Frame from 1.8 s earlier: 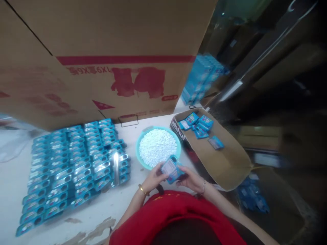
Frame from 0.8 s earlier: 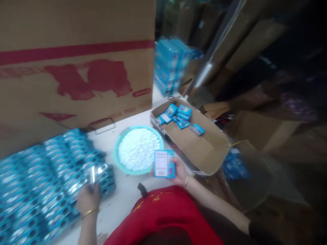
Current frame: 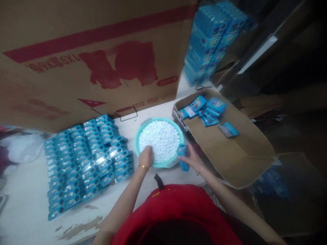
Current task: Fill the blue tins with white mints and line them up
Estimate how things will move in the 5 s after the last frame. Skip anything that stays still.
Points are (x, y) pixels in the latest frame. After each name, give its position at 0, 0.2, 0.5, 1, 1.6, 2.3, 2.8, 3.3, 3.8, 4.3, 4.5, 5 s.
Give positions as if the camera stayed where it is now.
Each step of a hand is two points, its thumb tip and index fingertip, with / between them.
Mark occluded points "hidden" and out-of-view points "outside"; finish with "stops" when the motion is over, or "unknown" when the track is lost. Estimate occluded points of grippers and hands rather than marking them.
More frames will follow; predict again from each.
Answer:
blue mint tin: (182, 157) (181, 154) (179, 145) (174, 144) (174, 146) (181, 144) (170, 147) (174, 145) (183, 146) (169, 147) (170, 148) (180, 144)
narrow metal scoop: (147, 150) (154, 148) (159, 146) (163, 145) (161, 141) (157, 150) (163, 147) (145, 146) (160, 146) (162, 145) (163, 146) (154, 144)
left hand: (151, 152)/(152, 150) (156, 149)/(155, 145) (154, 151)/(153, 146) (155, 150)/(156, 145) (148, 145)/(149, 146) (151, 152)/(150, 150) (156, 150)/(156, 152) (140, 151)/(142, 150) (154, 151)/(155, 147) (154, 148)/(154, 148) (154, 146)/(156, 149) (151, 149)/(153, 147)
right hand: (179, 156)/(182, 145) (179, 155)/(181, 145) (181, 150)/(183, 141) (177, 148)/(175, 141) (175, 149)/(173, 142) (182, 148)/(184, 141) (174, 151)/(171, 145) (177, 150)/(176, 143) (182, 150)/(185, 142) (173, 151)/(171, 144) (173, 152)/(171, 146) (181, 149)/(185, 142)

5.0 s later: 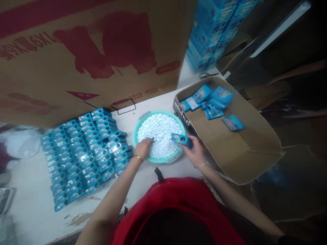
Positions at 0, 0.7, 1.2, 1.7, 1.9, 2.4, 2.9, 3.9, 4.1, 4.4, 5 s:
blue mint tin: (181, 140) (174, 142) (170, 144) (182, 141) (183, 141) (173, 141) (165, 146) (122, 120) stops
narrow metal scoop: (154, 140) (162, 144) (165, 144) (156, 139) (160, 140) (163, 143) (159, 138) (116, 111) (121, 110) (122, 113) (124, 114)
left hand: (150, 145)/(152, 143) (154, 147)/(156, 144) (151, 145)/(154, 147) (154, 141)/(156, 139) (154, 143)/(154, 139) (154, 147)/(155, 146) (154, 152)/(155, 140) (114, 116)/(113, 113) (111, 115)/(114, 116) (113, 114)/(115, 116) (115, 115)/(116, 116)
right hand: (182, 146)/(186, 138) (178, 146)/(177, 139) (174, 148)/(173, 141) (182, 146)/(185, 138) (183, 145)/(187, 138) (176, 146)/(175, 140) (168, 153)/(171, 144) (175, 130)/(177, 128) (182, 139)/(181, 136) (167, 119)/(166, 116) (151, 102)/(149, 104)

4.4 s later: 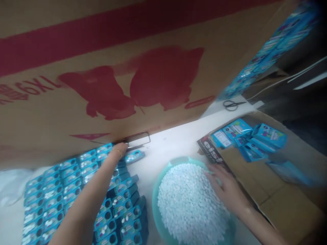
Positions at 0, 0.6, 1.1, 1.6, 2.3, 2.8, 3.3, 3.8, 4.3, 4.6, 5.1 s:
narrow metal scoop: (135, 146) (138, 147) (186, 197) (200, 210) (181, 241) (189, 218) outside outside outside (187, 216) outside
blue mint tin: (270, 135) (270, 135) (270, 135) (261, 131) (281, 239) outside (240, 224) (225, 226) (227, 227) (235, 225) (237, 218)
left hand: (125, 149)/(127, 150) (127, 149)/(127, 150) (167, 204)/(169, 202) (196, 228)/(191, 216) outside (192, 222)/(189, 215) outside outside outside (186, 227)/(185, 222) outside
right hand: (206, 173)/(202, 165) (172, 135)/(168, 135) (206, 200)/(201, 195) (257, 135)/(273, 122) outside/(266, 221) outside/(261, 240) outside/(255, 234) outside/(237, 236) outside/(233, 233) outside/(250, 235) outside/(253, 227)

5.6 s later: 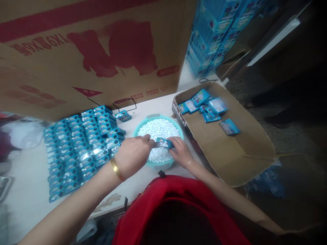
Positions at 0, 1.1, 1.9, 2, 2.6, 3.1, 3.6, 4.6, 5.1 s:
narrow metal scoop: (159, 144) (157, 143) (146, 144) (153, 142) (158, 141) (163, 142) (155, 138) (162, 143) (168, 139)
blue mint tin: (165, 144) (171, 140) (177, 138) (178, 137) (173, 139) (167, 142) (178, 138) (166, 144) (165, 143)
left hand: (151, 146)/(152, 150) (148, 149)/(149, 145) (144, 148)/(144, 147) (152, 146)/(153, 145) (150, 146)/(151, 143) (149, 144)/(151, 145) (154, 142)/(155, 140) (150, 146)/(153, 149) (159, 146)/(161, 138)
right hand: (171, 148)/(166, 140) (177, 145)/(173, 137) (179, 143)/(179, 135) (179, 142)/(181, 135) (178, 144)/(176, 136) (172, 146)/(168, 138) (179, 143)/(181, 136) (171, 148)/(167, 141) (165, 146)/(164, 138)

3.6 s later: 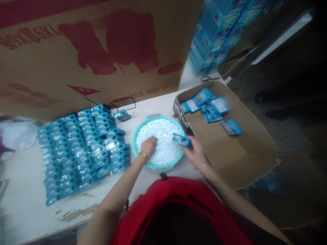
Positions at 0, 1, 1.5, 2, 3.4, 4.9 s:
narrow metal scoop: (156, 140) (166, 148) (172, 142) (126, 115) (157, 145) (158, 143)
blue mint tin: (181, 140) (169, 147) (169, 147) (124, 117) (121, 113) (121, 113)
blue mint tin: (184, 108) (184, 108) (184, 108) hidden (187, 150) (181, 140)
left hand: (155, 143)/(156, 141) (153, 151)/(156, 154) (162, 150)/(163, 141) (121, 121)/(121, 118) (155, 147)/(155, 145) (158, 145)/(158, 142)
right hand: (182, 146)/(184, 138) (173, 151)/(170, 143) (168, 150)/(167, 141) unknown

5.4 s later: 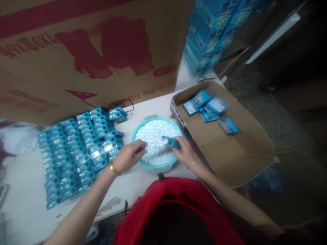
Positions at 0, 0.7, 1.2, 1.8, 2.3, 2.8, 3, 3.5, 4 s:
narrow metal scoop: (155, 146) (143, 148) (158, 146) (161, 145) (146, 146) (159, 146) (157, 145) (161, 147) (155, 145)
blue mint tin: (171, 142) (175, 141) (179, 139) (168, 144) (175, 142) (179, 141) (173, 143) (167, 145) (178, 141)
left hand: (146, 151)/(148, 147) (139, 152)/(139, 151) (152, 150)/(152, 148) (150, 148)/(150, 148) (143, 149)/(144, 148) (151, 149)/(151, 146) (148, 151)/(149, 147) (147, 149)/(150, 151) (154, 148)/(155, 145)
right hand: (174, 147)/(172, 139) (176, 146)/(177, 138) (180, 144)/(183, 136) (171, 149)/(168, 141) (176, 147)/(177, 138) (180, 147)/(182, 138) (176, 148)/(175, 140) (171, 150)/(167, 142) (178, 146)/(181, 138)

